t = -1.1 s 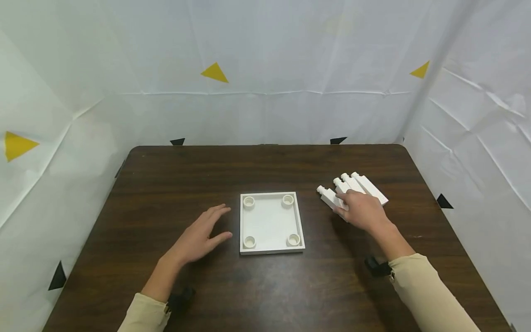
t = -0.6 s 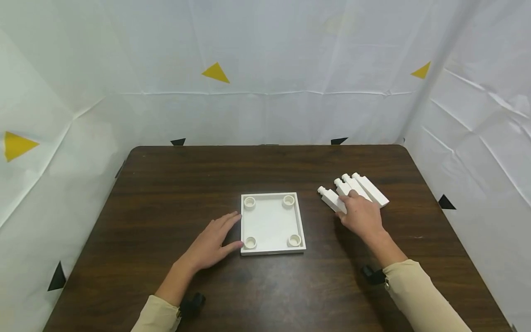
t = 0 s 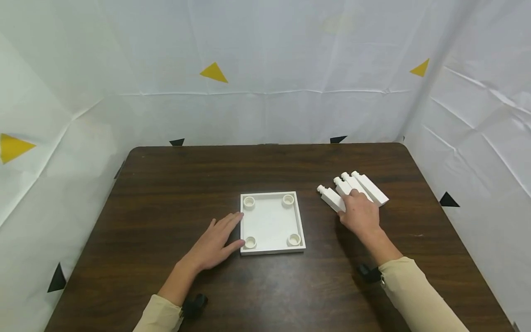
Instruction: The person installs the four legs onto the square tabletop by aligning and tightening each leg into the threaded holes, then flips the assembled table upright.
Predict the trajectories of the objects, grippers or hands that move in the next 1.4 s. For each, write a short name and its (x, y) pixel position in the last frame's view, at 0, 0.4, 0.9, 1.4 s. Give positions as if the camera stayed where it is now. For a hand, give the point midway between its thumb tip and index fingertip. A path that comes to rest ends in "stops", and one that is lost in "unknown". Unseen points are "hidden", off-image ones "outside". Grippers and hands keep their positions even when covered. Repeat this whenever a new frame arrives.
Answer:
white square table leg: (333, 199) (333, 200) (331, 188) (316, 181)
right hand: (342, 207) (342, 205) (336, 187) (318, 174)

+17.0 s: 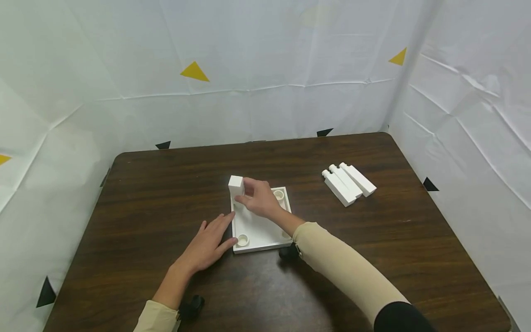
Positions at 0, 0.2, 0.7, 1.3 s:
right hand: (239, 190) (239, 190) (239, 190) (291, 183)

